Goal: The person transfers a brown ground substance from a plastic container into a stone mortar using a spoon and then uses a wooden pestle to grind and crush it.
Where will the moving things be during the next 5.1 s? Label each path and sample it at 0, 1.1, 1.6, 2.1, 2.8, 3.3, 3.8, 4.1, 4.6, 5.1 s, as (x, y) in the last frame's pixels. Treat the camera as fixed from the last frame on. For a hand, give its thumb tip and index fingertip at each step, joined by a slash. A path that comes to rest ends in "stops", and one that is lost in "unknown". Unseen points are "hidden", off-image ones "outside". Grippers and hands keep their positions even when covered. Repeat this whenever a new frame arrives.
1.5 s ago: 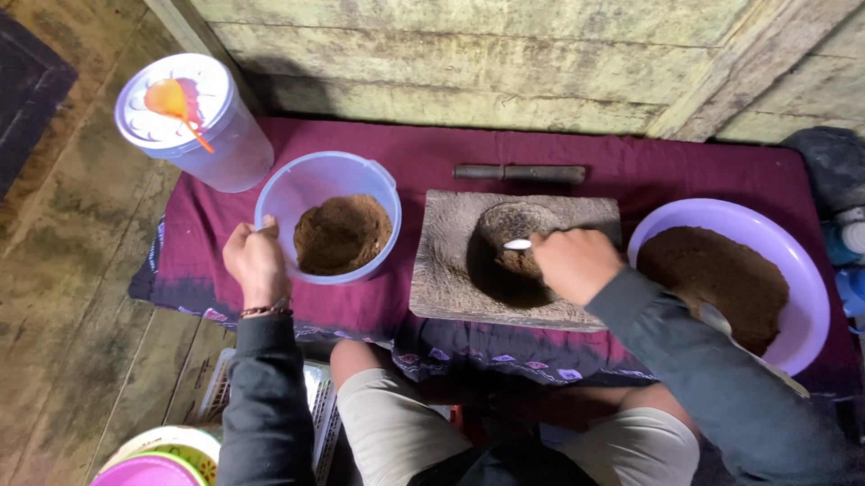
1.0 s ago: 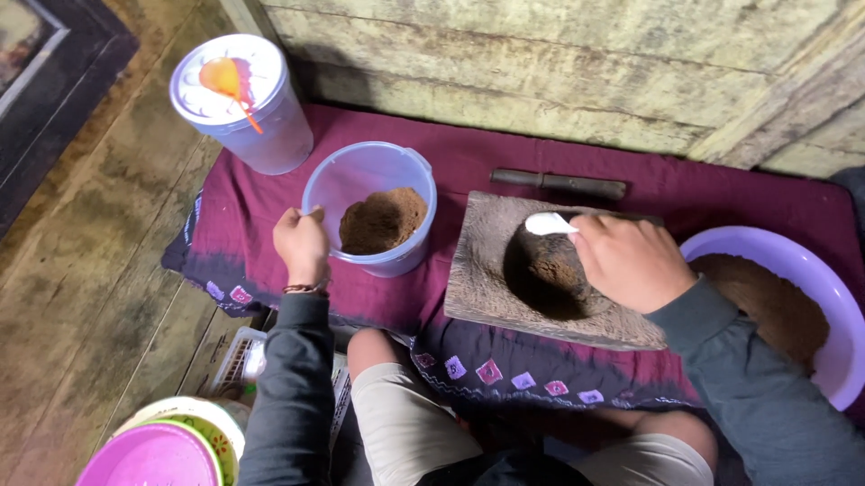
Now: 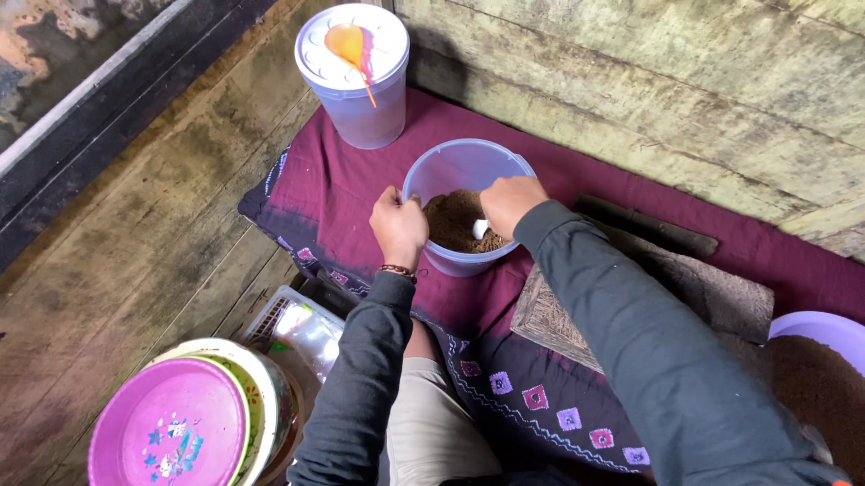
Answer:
white plastic spoon: (482, 227) (507, 221) stops
metal spoon: outside outside outside outside outside (853, 475) outside outside outside (718, 342)
left hand: (413, 201)/(412, 208) (426, 194)/(407, 207) (617, 298)/(614, 268) (629, 258)/(606, 219) (621, 257)/(598, 217) (629, 257)/(610, 220) (625, 259)/(609, 218) (625, 269)/(611, 227) (636, 273)/(621, 230) (640, 278)/(619, 234)
right hand: (491, 223)/(496, 218) (609, 257)/(603, 236) (756, 390)/(798, 357) (764, 392)/(808, 361) (821, 431)/(834, 403) outside outside outside outside (727, 352)/(718, 346)

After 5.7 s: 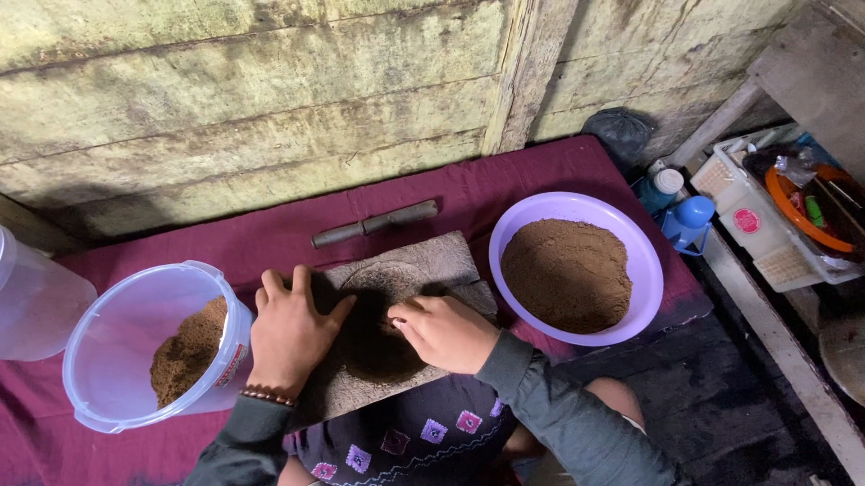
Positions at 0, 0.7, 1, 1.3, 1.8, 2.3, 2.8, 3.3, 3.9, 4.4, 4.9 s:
metal spoon: (396, 320) (384, 312) (383, 320) (387, 326) (378, 300) (383, 323) (384, 322) (379, 299) (384, 308) (380, 327) (382, 308)
right hand: (401, 326)/(391, 321) (406, 324)/(388, 322) (406, 327)/(389, 326) (401, 327)/(392, 325) (405, 316)/(385, 310) (406, 326)/(389, 325) (407, 325)/(392, 325) (408, 311)/(386, 314) (408, 314)/(395, 315) (405, 329)/(388, 332) (415, 314)/(392, 315)

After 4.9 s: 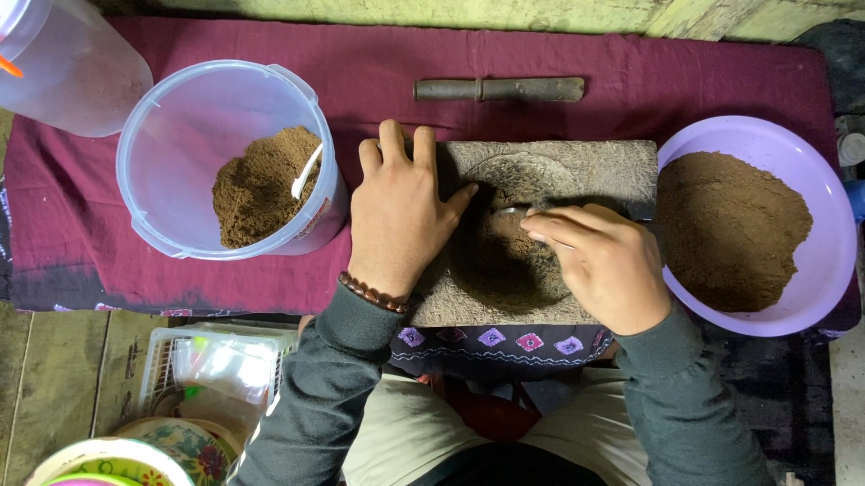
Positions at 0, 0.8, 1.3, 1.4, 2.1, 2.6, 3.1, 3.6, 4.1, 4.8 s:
metal spoon: (524, 213) (530, 228) (527, 197) (524, 204) (514, 220) (521, 247) (532, 249) (528, 240) stops
right hand: (555, 231)/(526, 223) (549, 228)/(529, 231) (555, 223)/(535, 217) (551, 225)/(528, 216) (542, 239)/(514, 236) (541, 247)/(527, 253) (549, 240)/(536, 250) (551, 232)/(536, 239) (556, 232)/(540, 241) (545, 232)/(528, 234)

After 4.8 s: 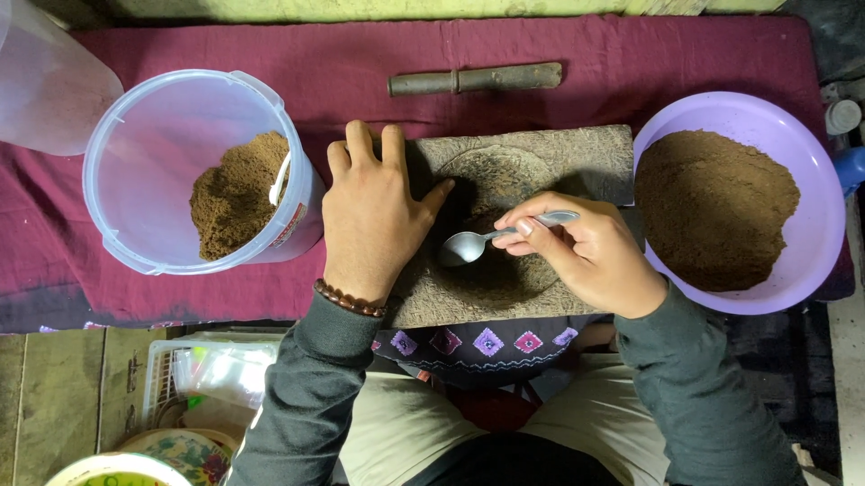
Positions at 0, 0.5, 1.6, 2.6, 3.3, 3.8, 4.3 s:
metal spoon: (500, 234) (502, 230) (511, 233) (530, 220) (522, 206) (525, 218) (493, 227)
right hand: (520, 228)/(503, 230) (523, 223)/(503, 226) (527, 217)/(510, 227) (540, 205)/(528, 215) (537, 214)/(521, 212) (538, 215)/(520, 213) (510, 249)/(493, 252)

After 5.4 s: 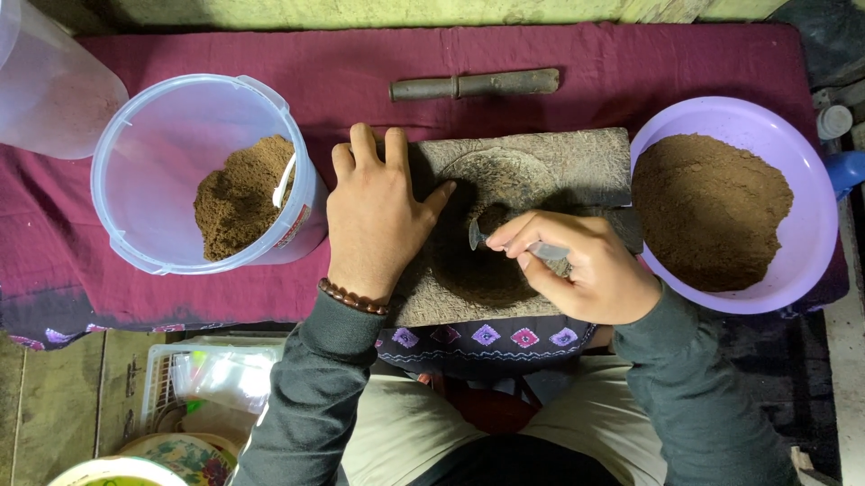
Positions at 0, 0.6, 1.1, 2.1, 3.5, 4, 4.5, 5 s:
metal spoon: (503, 240) (501, 226) (492, 233) (581, 185) (673, 250) (749, 185) (733, 208) (712, 218)
left hand: (448, 193)/(395, 153) (447, 192)/(395, 153) (448, 191)/(395, 151) (453, 179)/(399, 137) (460, 174)/(392, 136) stops
right hand: (519, 259)/(506, 259) (513, 244)/(502, 244) (505, 249)/(494, 254) (609, 212)/(593, 204) (710, 273)/(697, 258) (783, 239)/(781, 225) (760, 244)/(749, 231) (731, 249)/(732, 257)

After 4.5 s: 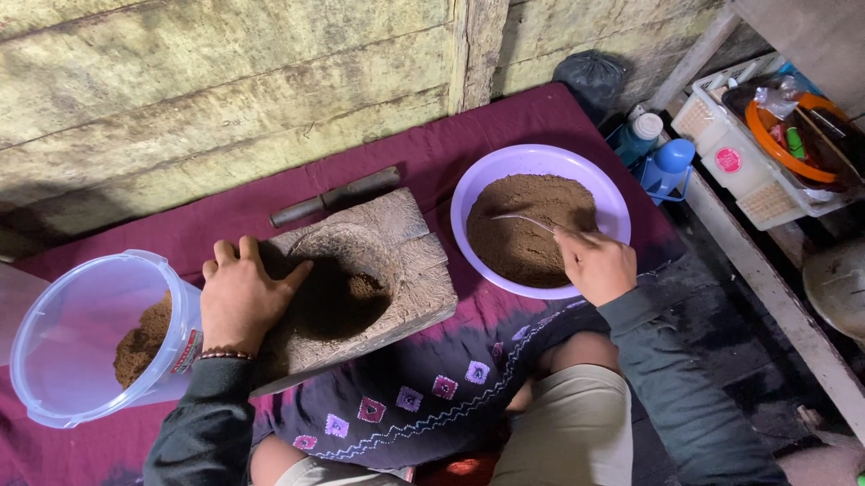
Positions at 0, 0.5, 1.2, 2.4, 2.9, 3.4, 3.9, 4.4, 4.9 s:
metal spoon: (537, 221) (530, 233) (527, 240) hidden hidden hidden (527, 249) stops
dark wooden pestle: (335, 197) (335, 197) (335, 197) (342, 196) (338, 197) (349, 208) (311, 131) (291, 170) (359, 224)
left hand: (312, 267)/(252, 256) (312, 267)/(251, 255) (311, 267)/(252, 256) (307, 268)/(255, 258) (295, 213)/(281, 201) (295, 229)/(300, 222) (225, 143)/(230, 140) (257, 121)/(246, 87) (355, 214)/(330, 170)
right hand: (567, 240)/(554, 233) (553, 251)/(557, 257) (544, 265)/(541, 253) (386, 193)/(384, 177) (383, 196)/(374, 178) (394, 195)/(385, 182) (384, 138)/(380, 121) (313, 240)/(317, 203) (344, 208)/(353, 234)

